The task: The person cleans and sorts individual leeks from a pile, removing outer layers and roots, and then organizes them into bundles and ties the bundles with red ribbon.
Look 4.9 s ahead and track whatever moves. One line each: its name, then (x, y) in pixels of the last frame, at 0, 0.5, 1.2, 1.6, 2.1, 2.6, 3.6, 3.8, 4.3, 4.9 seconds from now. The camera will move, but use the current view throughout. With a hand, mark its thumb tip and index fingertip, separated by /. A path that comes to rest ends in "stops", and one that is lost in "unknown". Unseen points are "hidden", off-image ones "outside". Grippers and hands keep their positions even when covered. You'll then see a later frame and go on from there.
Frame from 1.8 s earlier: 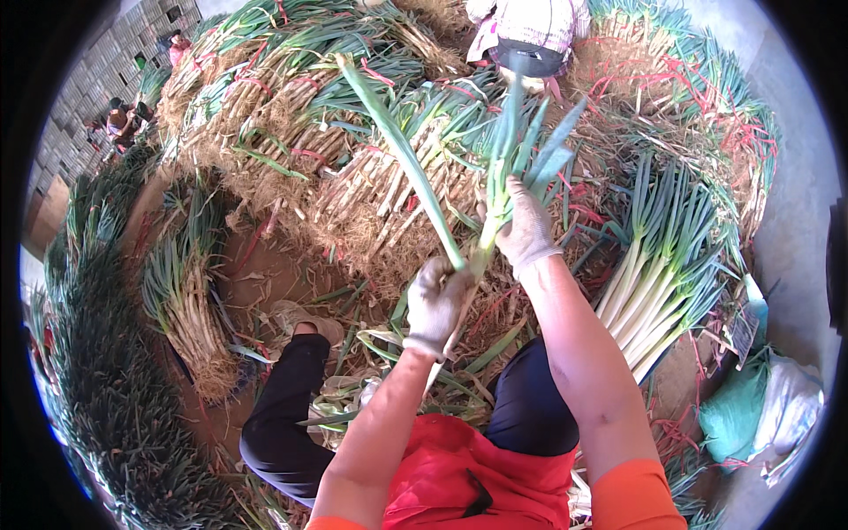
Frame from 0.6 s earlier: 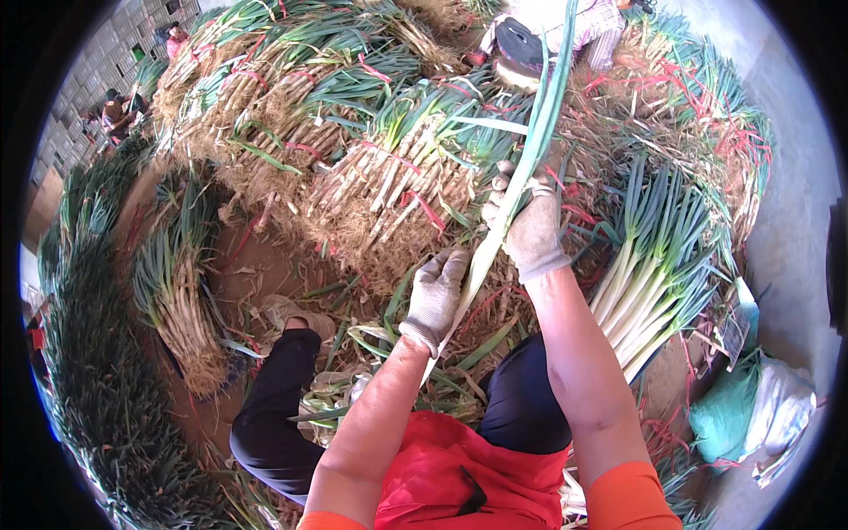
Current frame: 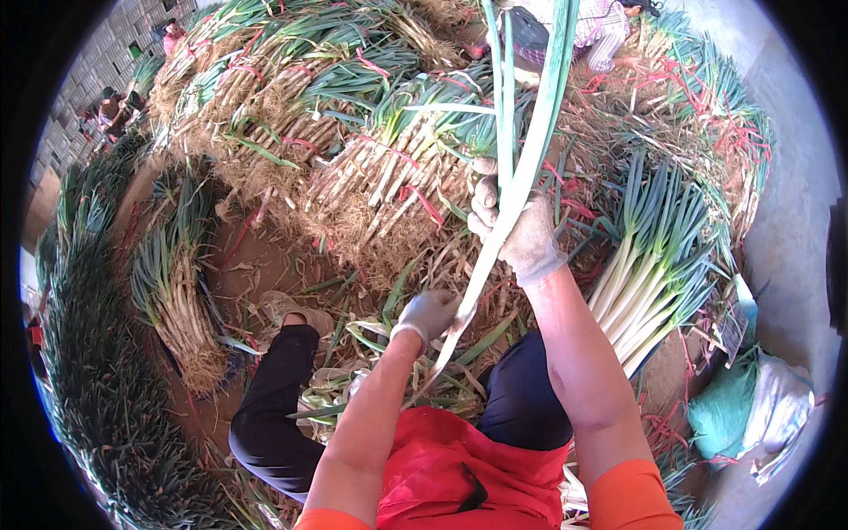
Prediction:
leek with long white stalk: (493, 245) (500, 256) (512, 254) (524, 263) (528, 249) (476, 216) (655, 274) (696, 297) (641, 348) (640, 356)
left hand: (455, 305)/(448, 308) (428, 360)/(431, 347) (442, 386)/(465, 388) (385, 507)/(405, 500) (398, 388)/(388, 363) (453, 326)/(455, 321) (392, 408)/(392, 406) (390, 413)/(390, 414) (386, 413)/(382, 412) (396, 414)/(389, 411)
right hand: (514, 166)/(482, 163) (542, 168)/(526, 169) (523, 174)/(525, 177) (536, 188)/(538, 190) (531, 176)/(528, 174) (484, 156)/(471, 155) (663, 209)/(655, 208) (718, 240)/(713, 237) (628, 350)/(628, 358) (571, 420)/(570, 422)

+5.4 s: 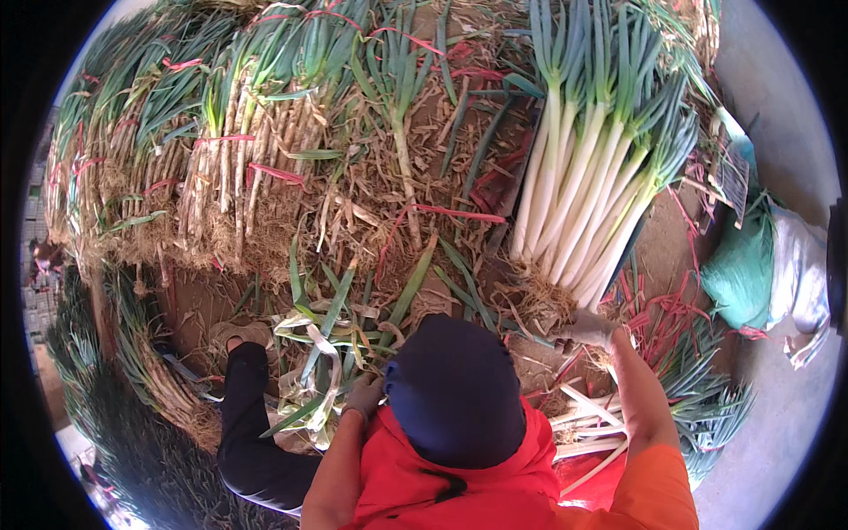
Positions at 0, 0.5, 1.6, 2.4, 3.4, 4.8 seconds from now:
leek with spreading green leaves: (403, 156) (403, 156) (403, 156) (373, 182) (265, 270) (247, 240)
loose red ribbon: (457, 213) (457, 213) (465, 240) (447, 238) hidden hidden
left hand: (383, 377)/(381, 377) (363, 330)/(360, 320) (316, 314)/(321, 308) (375, 285)/(366, 281) (330, 379)/(323, 363) (314, 407)/(318, 398)
right hand: (553, 335)/(552, 338) (435, 232)/(439, 221) (410, 290)/(409, 276) (419, 282)/(420, 275) (259, 297)/(267, 296) (184, 223)/(184, 230)

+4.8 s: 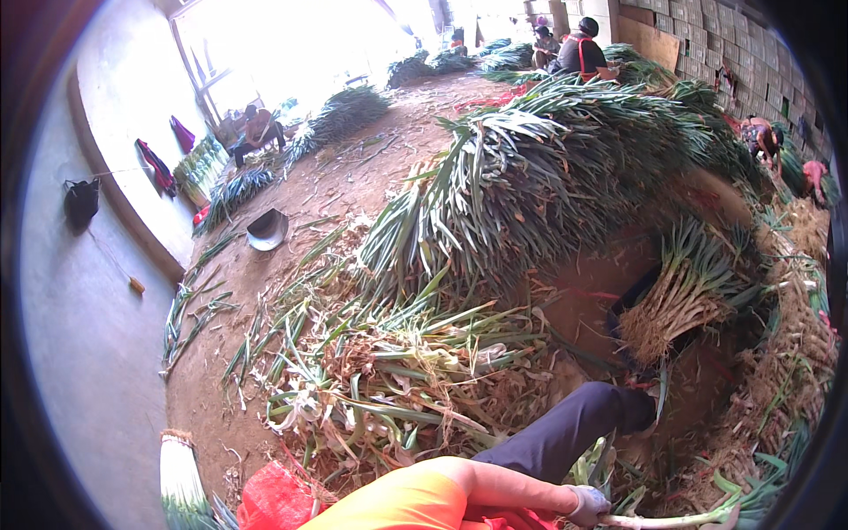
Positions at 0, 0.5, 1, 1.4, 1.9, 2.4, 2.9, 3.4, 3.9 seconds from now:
leek with spreading green leaves: (689, 521) (684, 524) outside outside outside (661, 529) stops
left hand: (598, 528)/(595, 523) (620, 511)/(625, 505) (697, 529)/(700, 524) outside/(697, 528) (696, 525)/(696, 526) (682, 520)/(683, 520) (683, 517)/(684, 519) (684, 518)/(681, 515) (679, 514)/(683, 506)

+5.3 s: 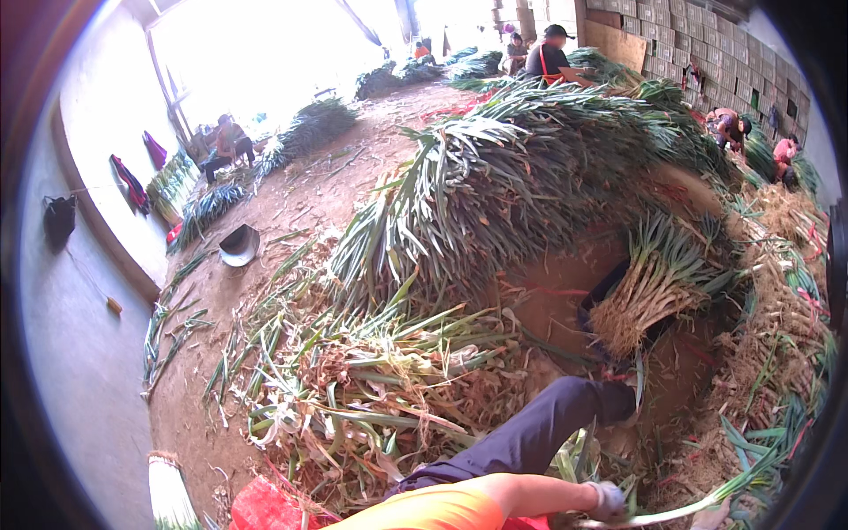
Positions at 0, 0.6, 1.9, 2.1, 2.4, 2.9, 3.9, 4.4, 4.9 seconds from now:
leek with spreading green leaves: (692, 509) (699, 523) (719, 518) outside outside (710, 519) outside outside outside
left hand: (608, 518)/(608, 515) outside/(673, 510) (704, 517)/(709, 514) (626, 526)/(632, 529) (566, 481)/(562, 477) (704, 520)/(720, 513) outside (604, 474)/(603, 472) outside
right hand: (715, 489)/(722, 481) (741, 515)/(745, 502) (738, 517)/(745, 507) unknown

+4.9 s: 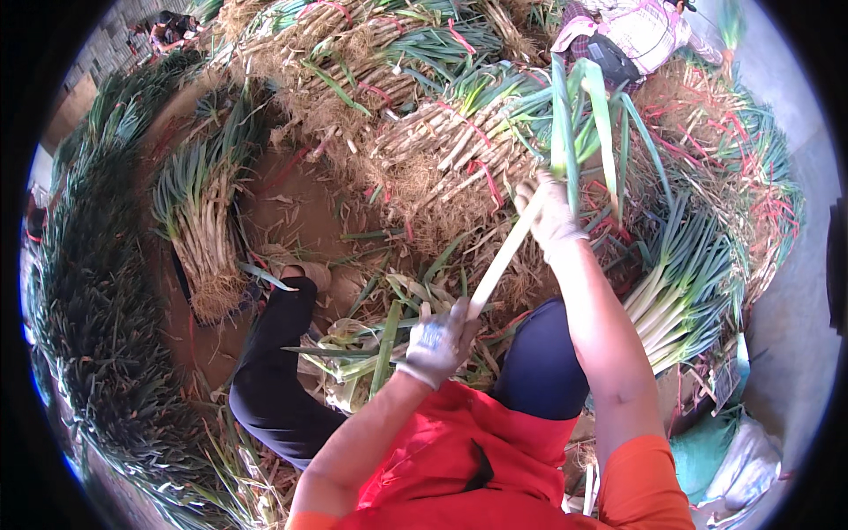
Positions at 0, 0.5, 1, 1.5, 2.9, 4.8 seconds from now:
leek with spreading green leaves: (521, 228) (526, 239) (519, 236) (527, 228) (497, 219) (683, 330)
left hand: (472, 322)/(465, 299) (470, 355)/(464, 352) (392, 372)/(395, 346) (460, 414)/(480, 402) (435, 323)/(449, 329) (394, 373)/(390, 372)
right hand: (540, 169)/(538, 175) (542, 172)/(541, 172) (547, 166)/(540, 170) (545, 169)/(537, 175) (520, 151)/(490, 156) (683, 320)/(693, 326)

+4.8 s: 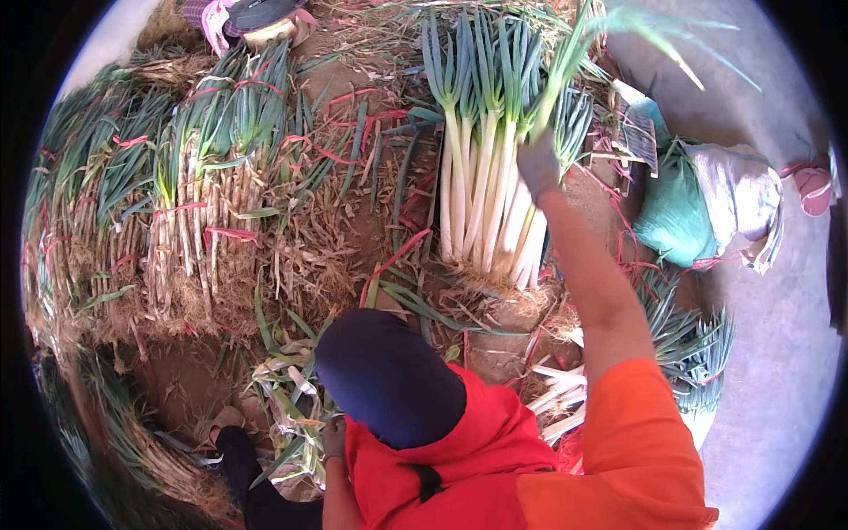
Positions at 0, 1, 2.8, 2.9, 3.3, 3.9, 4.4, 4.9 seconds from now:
leek with spreading green leaves: (534, 148) (536, 204) hidden hidden hidden hidden hidden hidden
heap of peeled leek leaves: (292, 411) (292, 411) (292, 411) (292, 411) (292, 411) (276, 385) (281, 383) (267, 442)
left hand: (341, 421)/(341, 420) (347, 415)/(348, 415) (323, 499)/(322, 497) (317, 491)/(315, 488) (294, 427)/(287, 424) (291, 421)/(276, 415) (309, 415)/(287, 409) (298, 450)/(297, 441)
right hand: (522, 140)/(543, 133) (502, 227)/(516, 228) (378, 224)/(375, 216) (326, 204)/(329, 206) (322, 291)/(329, 282) (301, 223)/(317, 212) (309, 331)/(302, 313) (320, 476)/(325, 475)

